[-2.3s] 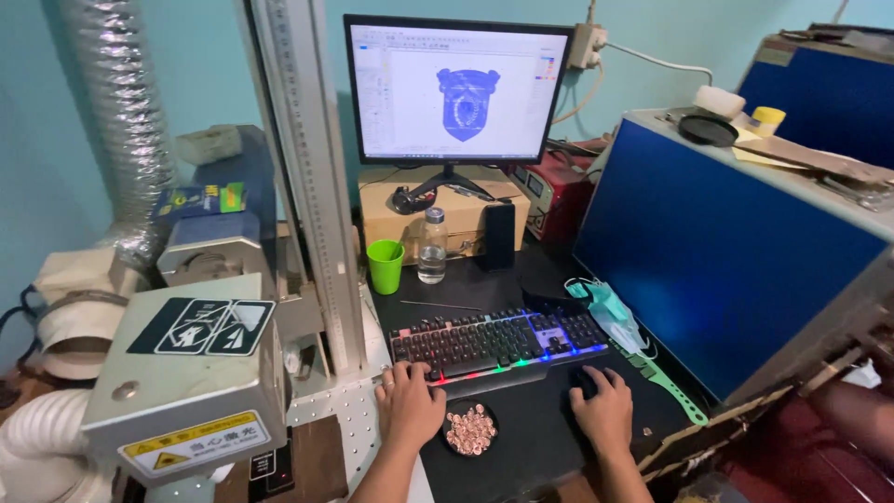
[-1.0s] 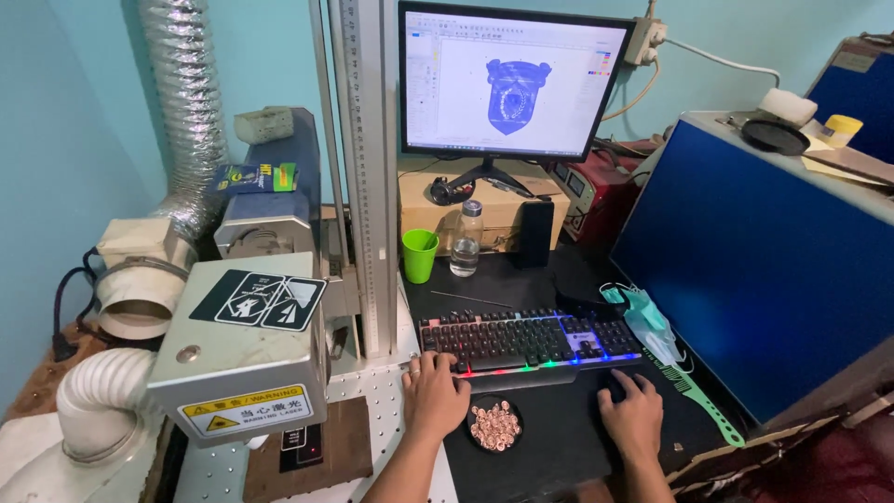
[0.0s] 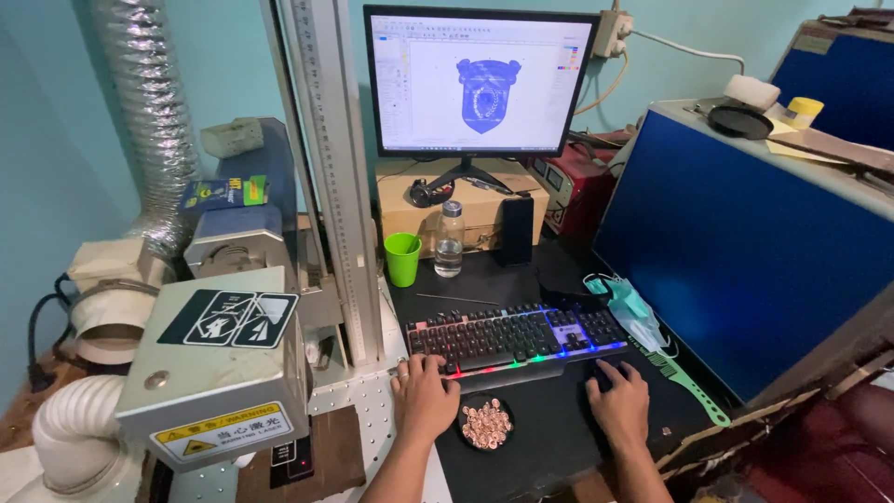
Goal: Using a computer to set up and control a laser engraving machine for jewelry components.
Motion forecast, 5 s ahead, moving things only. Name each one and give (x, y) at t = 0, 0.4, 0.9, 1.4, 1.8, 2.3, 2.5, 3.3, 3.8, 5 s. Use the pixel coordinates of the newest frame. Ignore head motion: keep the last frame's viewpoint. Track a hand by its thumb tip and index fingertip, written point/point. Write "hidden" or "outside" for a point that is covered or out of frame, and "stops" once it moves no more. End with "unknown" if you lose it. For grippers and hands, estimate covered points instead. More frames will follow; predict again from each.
left hand: (452, 381)/(444, 366) (453, 380)/(444, 365) (452, 381)/(443, 364) (453, 381)/(442, 363) (454, 381)/(444, 363) (452, 383)/(445, 365) (452, 382)/(445, 366) (451, 382)/(445, 366) (451, 383)/(445, 367) (434, 378)/(429, 353)

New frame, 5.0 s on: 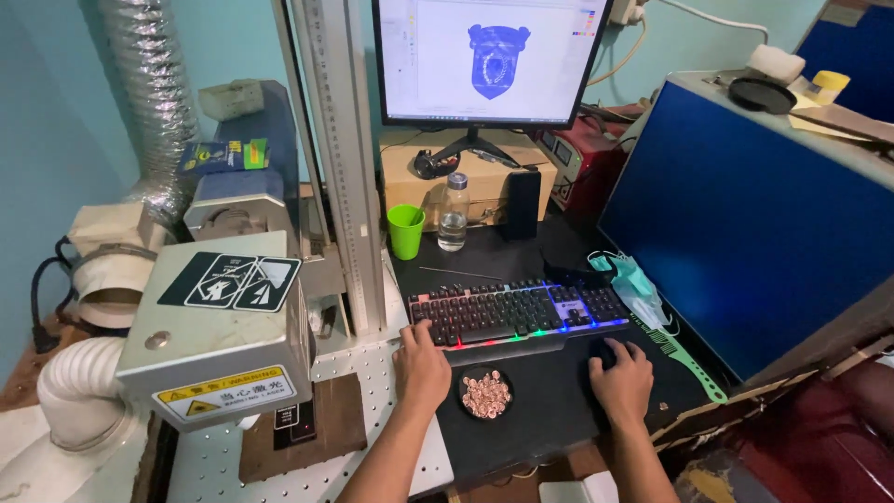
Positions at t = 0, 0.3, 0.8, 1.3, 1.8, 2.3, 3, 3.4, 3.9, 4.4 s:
left hand: (436, 349)/(431, 325) (455, 349)/(442, 328) (457, 349)/(441, 326) (456, 351)/(442, 328) (460, 355)/(451, 329) (460, 356)/(449, 333) (458, 356)/(450, 331) (451, 360)/(447, 327) (481, 349)/(475, 322) (474, 351)/(463, 322)
right hand: (597, 358)/(609, 339) (597, 358)/(607, 339) (596, 358)/(608, 339) (594, 358)/(602, 338) (592, 358)/(603, 337) (593, 355)/(602, 336) (587, 334)/(593, 312) (562, 313)/(559, 301) (598, 345)/(603, 328) (600, 359)/(609, 339)

